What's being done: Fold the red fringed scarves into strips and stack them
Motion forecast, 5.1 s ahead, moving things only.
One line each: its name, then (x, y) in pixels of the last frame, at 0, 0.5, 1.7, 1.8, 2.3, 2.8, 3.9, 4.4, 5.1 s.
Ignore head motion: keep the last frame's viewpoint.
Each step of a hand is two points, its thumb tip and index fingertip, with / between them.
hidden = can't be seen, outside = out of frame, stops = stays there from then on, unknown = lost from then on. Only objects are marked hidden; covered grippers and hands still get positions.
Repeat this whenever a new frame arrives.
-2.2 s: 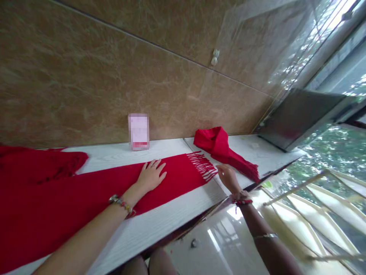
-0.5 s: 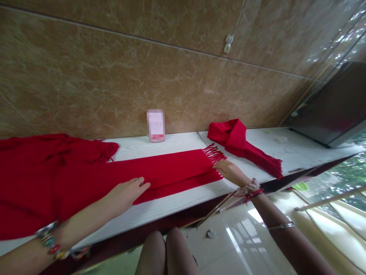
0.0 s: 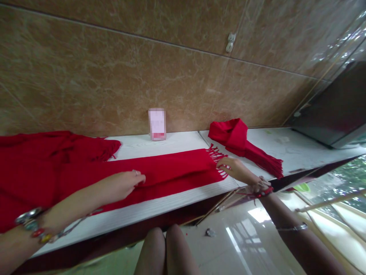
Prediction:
long red fringed scarf: (117, 168) (118, 173) (116, 178) (115, 176) (117, 164) (122, 170) (121, 171) (123, 170) (116, 173)
left hand: (132, 181)/(143, 184) (132, 189)/(150, 183) (155, 185)/(162, 173) (157, 183)/(163, 171) (158, 168)/(162, 160) (177, 165)/(177, 155) (178, 167)/(175, 155) (177, 174)/(183, 173) (163, 173)/(168, 174)
right hand: (218, 165)/(214, 169) (219, 173)/(216, 176) (202, 169)/(197, 162) (196, 169)/(191, 160) (191, 160)/(188, 152) (199, 155)/(196, 150) (208, 153)/(205, 150) (213, 164)/(211, 169) (185, 173)/(181, 173)

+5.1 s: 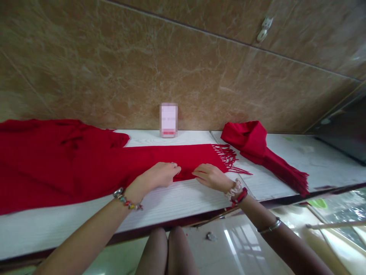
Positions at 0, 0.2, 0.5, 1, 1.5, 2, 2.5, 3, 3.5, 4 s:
long red fringed scarf: (123, 170) (121, 165) (117, 161) (115, 166) (116, 167) (115, 168) (118, 172) stops
left hand: (171, 175)/(176, 176) (146, 176)/(154, 176) (127, 177)/(133, 180) (123, 185)/(134, 185) (121, 191)/(131, 191) (137, 194)/(147, 183) (161, 182)/(168, 169) (163, 163)/(163, 153) unknown
right hand: (195, 177)/(191, 176) (183, 178)/(179, 177) (175, 179)/(174, 179) (178, 181)/(171, 183) (179, 182)/(174, 185) (179, 188)/(173, 189) (183, 177)/(177, 167) (197, 164)/(195, 155) (191, 157)/(189, 149) (185, 166)/(181, 157)

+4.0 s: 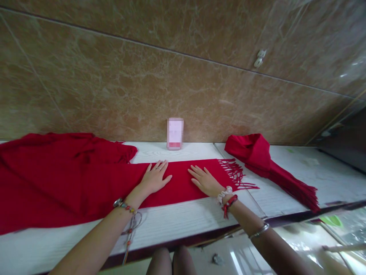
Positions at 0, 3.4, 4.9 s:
long red fringed scarf: (127, 183) (130, 186) (144, 183)
left hand: (169, 176)/(167, 164) (193, 181)/(193, 172) (178, 154)/(176, 154)

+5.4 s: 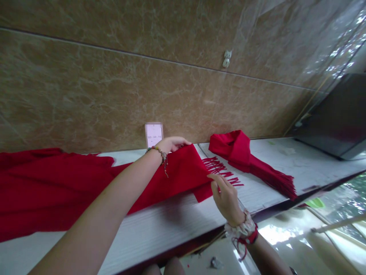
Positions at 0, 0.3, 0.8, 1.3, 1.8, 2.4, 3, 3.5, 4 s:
long red fringed scarf: (152, 191) (139, 190) (134, 186) (128, 186) (125, 185) (122, 186) (123, 194) (124, 193) (125, 185)
left hand: (191, 149)/(191, 150) (199, 161)/(200, 164) (197, 164)/(194, 158) (197, 171)/(195, 161) (180, 184)/(189, 179) (181, 180)/(187, 178) (180, 198)/(190, 190) (175, 192)/(186, 187) (176, 185)/(188, 181)
right hand: (214, 182)/(204, 177) (225, 185)/(219, 183) (220, 188)/(209, 182) (212, 182)/(204, 179) (210, 182)/(200, 179) (211, 179)/(201, 176) (213, 188)/(203, 186) (214, 190)/(205, 186) (216, 190)/(205, 187)

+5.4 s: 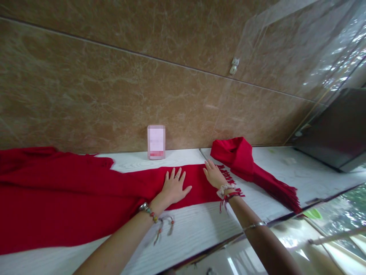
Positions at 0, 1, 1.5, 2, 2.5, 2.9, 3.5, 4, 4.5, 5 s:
long red fringed scarf: (120, 199) (108, 207) (106, 205) (107, 205) (103, 207) (103, 209) (102, 209) (101, 211) (100, 209) (104, 206)
left hand: (191, 186)/(184, 172) (119, 195)/(128, 178) (113, 195)/(130, 181) (84, 192)/(94, 189) (42, 230)/(73, 223) (32, 243)/(67, 233) (53, 242)/(87, 235) (47, 256)/(83, 243) (133, 206)/(141, 191) (136, 202)/(143, 185)
right hand: (202, 171)/(201, 164) (194, 176)/(191, 168) (182, 176)/(179, 169) (154, 200)/(146, 195) (154, 212)/(141, 214) (156, 215)/(143, 217) (156, 220)/(150, 224) (154, 219)/(153, 223) (156, 205)/(150, 203) (158, 216)/(156, 191)

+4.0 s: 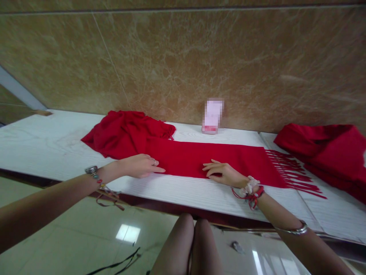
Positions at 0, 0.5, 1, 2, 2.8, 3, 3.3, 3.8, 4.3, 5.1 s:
long red fringed scarf: (173, 158) (172, 157) (172, 156) (169, 152) (169, 152) (169, 153) (169, 153) stops
left hand: (149, 171)/(163, 172) (191, 163)/(197, 154) (192, 161)/(197, 151) (196, 170)/(203, 160) (196, 179)/(206, 171) (195, 178)/(205, 173) (203, 165)/(208, 156) (202, 164)/(201, 149) (196, 158)/(191, 145) (196, 158)/(192, 145)
right hand: (208, 177)/(206, 180) (210, 167)/(204, 164) (209, 176)/(208, 158) (231, 178)/(226, 175) (229, 181)/(226, 184) (230, 182)/(227, 185) (224, 167)/(223, 156) (210, 161)/(212, 148) (199, 156)/(199, 146) (225, 156)/(223, 147)

